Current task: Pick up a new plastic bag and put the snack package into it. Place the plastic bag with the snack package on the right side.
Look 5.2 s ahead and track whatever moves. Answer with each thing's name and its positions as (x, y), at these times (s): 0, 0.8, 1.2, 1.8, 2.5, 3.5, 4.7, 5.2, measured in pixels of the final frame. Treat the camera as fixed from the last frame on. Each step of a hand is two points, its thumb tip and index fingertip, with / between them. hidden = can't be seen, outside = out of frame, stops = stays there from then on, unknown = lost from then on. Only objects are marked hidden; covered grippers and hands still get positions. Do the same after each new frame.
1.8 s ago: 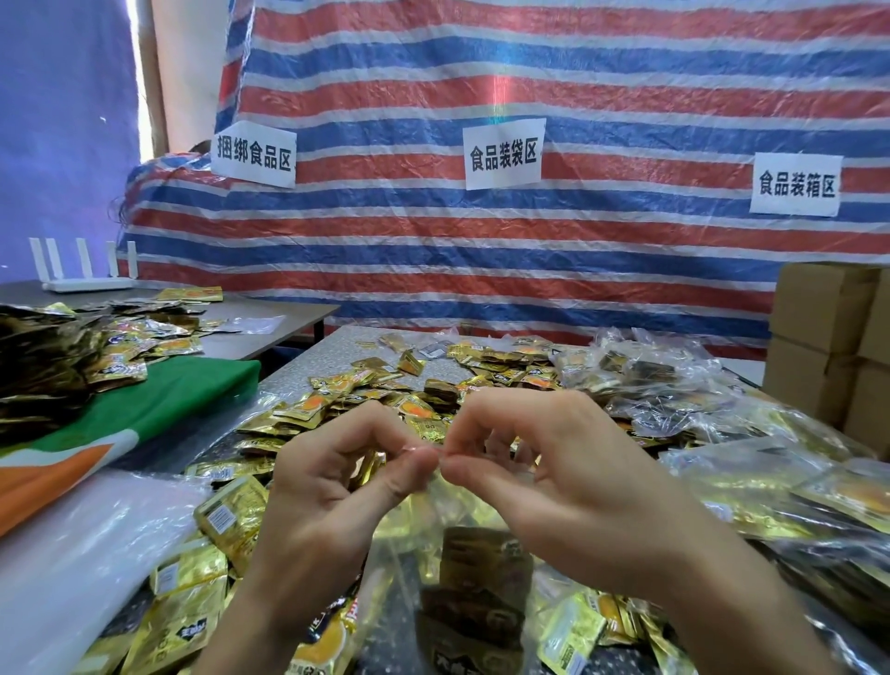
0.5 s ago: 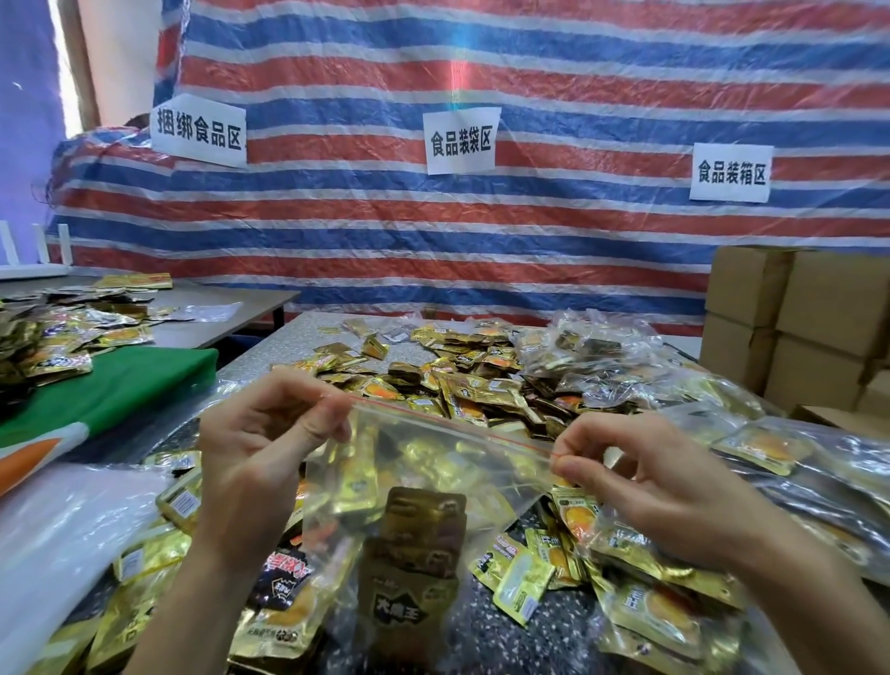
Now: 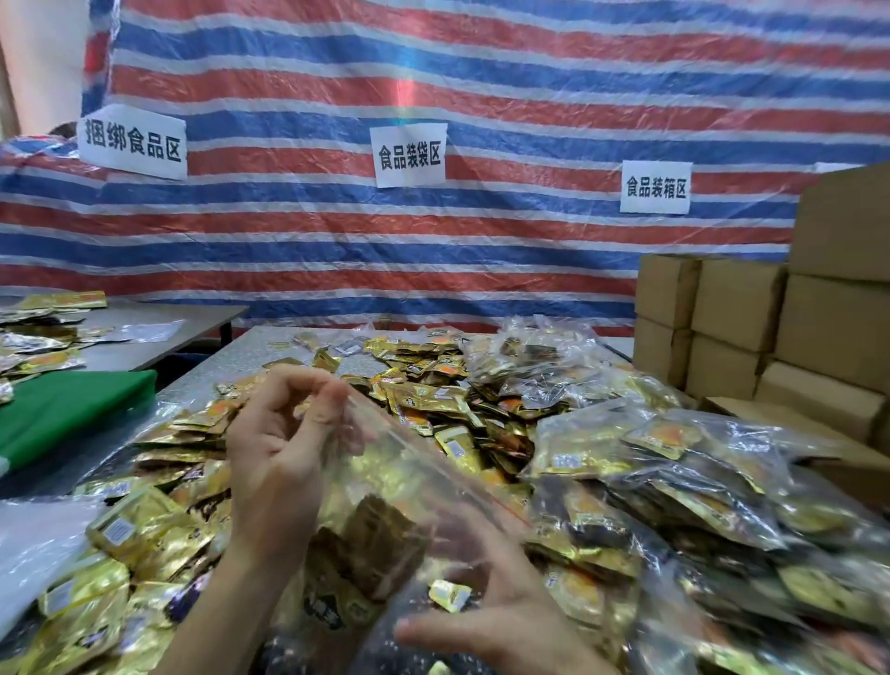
clear zip bag with snack packets: (382, 536) (658, 398) (642, 394) stops
clear zip bag: hidden hidden hidden hidden outside outside (396, 591) (348, 589)
left hand: (341, 378)/(343, 394) (441, 459)/(450, 442) (366, 478)/(380, 469) outside outside outside (339, 665)/(393, 572) (277, 559)/(282, 591)
right hand: (388, 636)/(413, 502) (656, 386)/(680, 400) (511, 407)/(523, 383) (414, 554)/(391, 536) (430, 544)/(411, 543) (414, 559)/(395, 553) (423, 564)/(423, 587) (406, 542)/(433, 592)

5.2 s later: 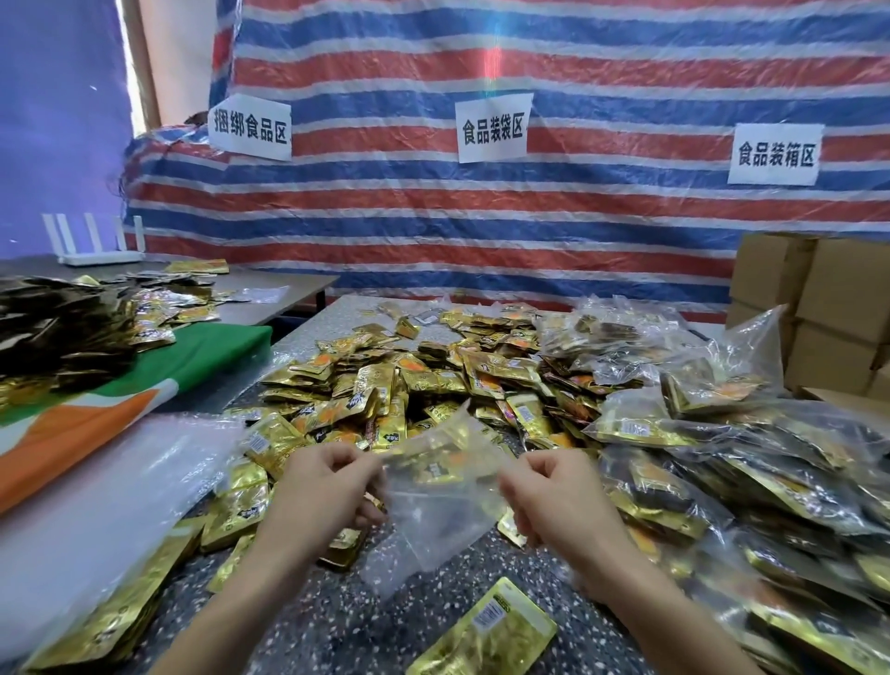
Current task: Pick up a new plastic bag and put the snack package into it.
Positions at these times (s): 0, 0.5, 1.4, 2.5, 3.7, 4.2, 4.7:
clear zip bag: (438, 498) (387, 489) (409, 505) (434, 481) (393, 467) (400, 473) (445, 464)
gold snack packet bundle: hidden hidden (450, 354) (454, 383) (401, 486) (413, 478) (455, 464)
left hand: (384, 470)/(388, 492) (330, 433)/(307, 462) (349, 451)/(325, 465) (403, 479)/(400, 437) (363, 419)/(372, 428) (401, 435)/(397, 440) (397, 371)/(424, 402)
right hand: (485, 471)/(507, 508) (454, 370)/(456, 437) (468, 359)/(468, 370) (470, 381)/(465, 348) (408, 497)/(401, 469) (426, 442)/(476, 438) (457, 372)/(460, 390)

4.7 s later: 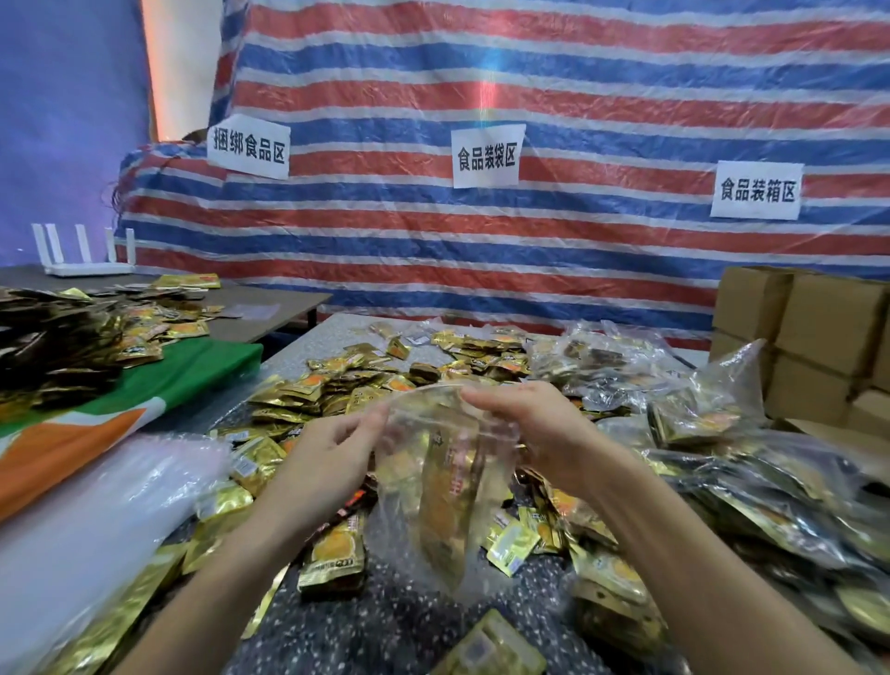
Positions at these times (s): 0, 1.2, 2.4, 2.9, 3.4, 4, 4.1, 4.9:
clear zip bag: (438, 494) (431, 485) (425, 482) (429, 475) (421, 481) (426, 498) (426, 504) (438, 481)
gold snack packet bundle: (448, 494) (425, 522) (420, 533) (419, 526) (419, 528) (436, 539) (438, 546) (427, 528)
gold snack packet bundle: (334, 554) (334, 554) (337, 549) (317, 508) (265, 357) (406, 418) (419, 440) (421, 506)
left hand: (392, 400)/(418, 431) (362, 397)/(388, 418) (377, 569)/(312, 523) (305, 471)/(299, 506) (203, 302)/(220, 340) (425, 370)/(419, 384) (449, 395)/(435, 398) (389, 465)/(389, 469)
right hand: (451, 403)/(453, 418) (479, 376)/(485, 406) (478, 431)/(465, 423) (476, 429)/(470, 394) (448, 431)/(454, 434) (464, 455)/(444, 389) (453, 461)/(440, 392) (476, 469)/(459, 405)

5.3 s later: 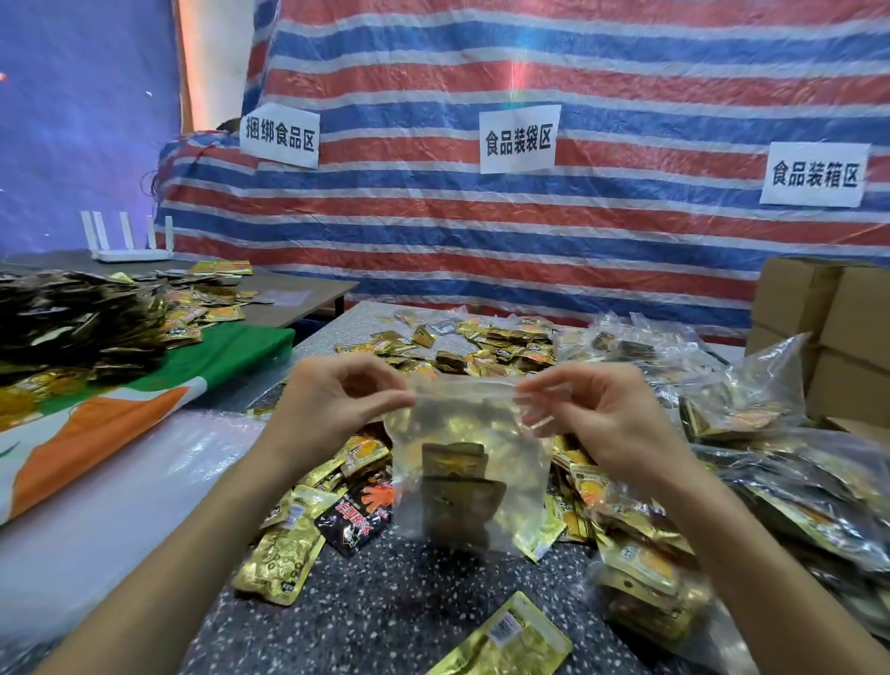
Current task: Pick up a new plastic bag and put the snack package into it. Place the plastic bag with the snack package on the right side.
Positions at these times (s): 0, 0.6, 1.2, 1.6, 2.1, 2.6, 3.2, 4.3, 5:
clear zip bag: hidden hidden hidden hidden hidden hidden hidden (659, 458) (698, 390)
gold snack packet bundle: (462, 512) (440, 546) (419, 551) (411, 554) (422, 562) (444, 567) (477, 556) (546, 502) (663, 416)
gold snack packet bundle: (455, 470) (450, 494) (442, 507) (443, 507) (446, 508) (447, 504) (448, 499) (502, 467) (665, 405)
left hand: (414, 405)/(409, 395) (395, 403)/(398, 397) (417, 402)/(421, 409) (416, 410)/(414, 412) (415, 417)/(416, 420) (399, 408)/(398, 411) (387, 401)/(389, 398) (450, 419)/(430, 379) (472, 471)/(480, 460)
right hand: (538, 401)/(518, 392) (536, 407)/(519, 391) (408, 404)/(411, 402) (409, 404)/(419, 410) (433, 419)/(434, 426) (478, 424)/(479, 430) (557, 433)/(556, 437) (512, 491)/(515, 472) (674, 373)/(743, 351)

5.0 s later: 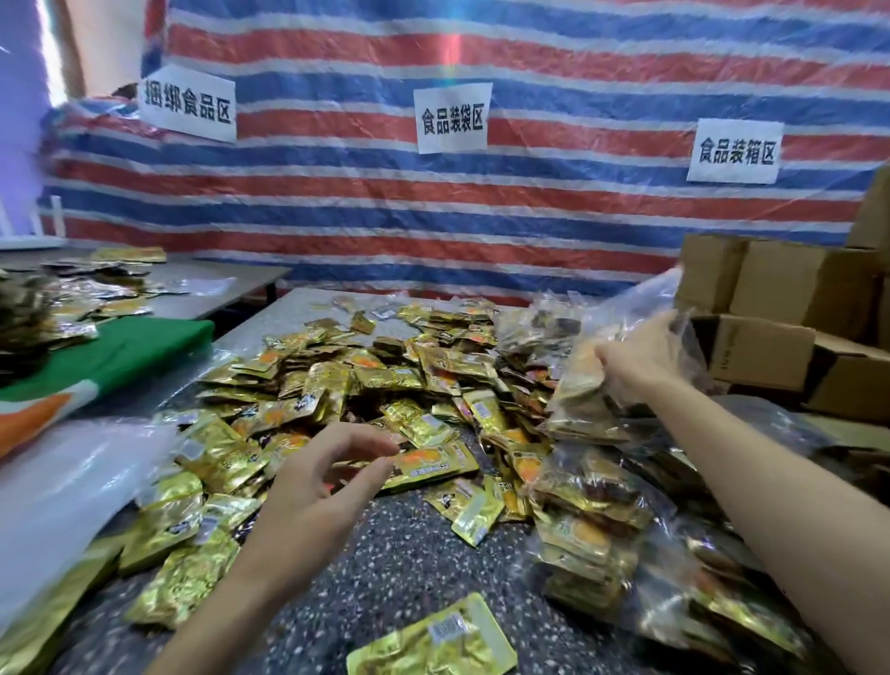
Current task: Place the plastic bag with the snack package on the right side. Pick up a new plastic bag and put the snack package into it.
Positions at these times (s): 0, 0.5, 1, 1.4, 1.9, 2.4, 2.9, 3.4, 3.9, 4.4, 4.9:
clear zip bag: (619, 362) (584, 373) (549, 382) stops
gold snack packet bundle: (591, 390) (558, 394) (544, 395) (530, 395) stops
gold snack packet bundle: (595, 379) (564, 385) hidden hidden hidden hidden hidden hidden hidden hidden hidden
clear zip bag: hidden hidden hidden (87, 482) (126, 443) (301, 459) (375, 466) (396, 562) (363, 500) (325, 445) (312, 433)
left hand: (394, 464)/(402, 452) (353, 473)/(365, 470) (233, 453)/(240, 455) (97, 516)/(96, 527) (125, 456)/(120, 464) (251, 484)/(299, 478) (311, 523)/(345, 458) (389, 478)/(382, 483) (290, 428)/(294, 442) (290, 397)/(327, 405) (328, 442)/(334, 380)
right hand: (602, 347)/(664, 322) (586, 366)/(631, 346) (458, 394)/(465, 374) (424, 469)/(422, 471) (409, 485)/(406, 489) (365, 414)/(372, 460) (405, 439)/(392, 451) (358, 452)/(382, 479) (427, 459)/(423, 440) (411, 404)/(407, 407) (412, 487)/(394, 460)

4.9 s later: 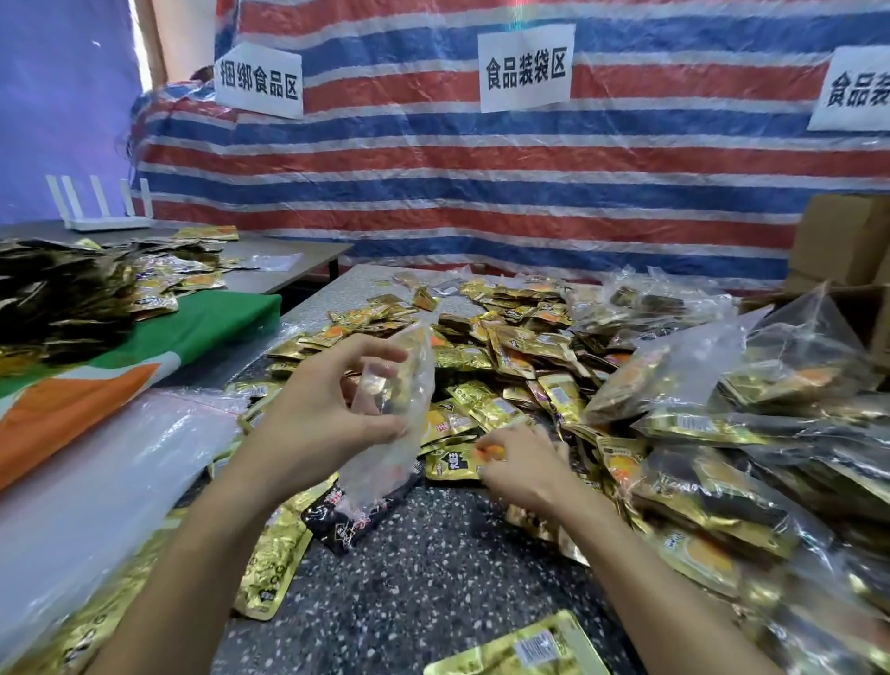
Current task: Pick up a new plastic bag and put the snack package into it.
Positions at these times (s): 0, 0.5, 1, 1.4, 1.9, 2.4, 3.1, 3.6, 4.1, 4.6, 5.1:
clear zip bag: (389, 418) (418, 439) (404, 436) (412, 430) (427, 443) (455, 529) (443, 473) (450, 453) (514, 454) (511, 461) (500, 466)
gold snack packet bundle: (484, 406) (499, 409) (485, 403) (502, 380) (533, 309) (482, 356) (487, 358) (439, 534) (481, 535) (490, 522) (485, 537)
gold snack packet bundle: (352, 439) (352, 439) (352, 439) (352, 439) (352, 439) (352, 439) (352, 439) (352, 439) (352, 439) (352, 423) (361, 371)
left hand: (407, 428)/(413, 358) (445, 458)/(438, 380) (417, 458)/(405, 374) (419, 445)/(400, 367) (441, 479)/(416, 376) (435, 507)/(432, 405) (378, 385)/(382, 410) (397, 337)/(403, 372) (351, 417)/(351, 410) (361, 436)/(348, 413) (352, 347)/(358, 348)
right hand: (490, 479)/(468, 447) (411, 443)/(437, 414) (459, 425)/(453, 412) (531, 346)/(499, 371) (518, 340)/(496, 323) (460, 410)/(440, 375) (484, 411)/(477, 357) (518, 346)/(494, 304) (548, 346)/(524, 336) (545, 368)/(498, 317) (553, 381)/(483, 344)

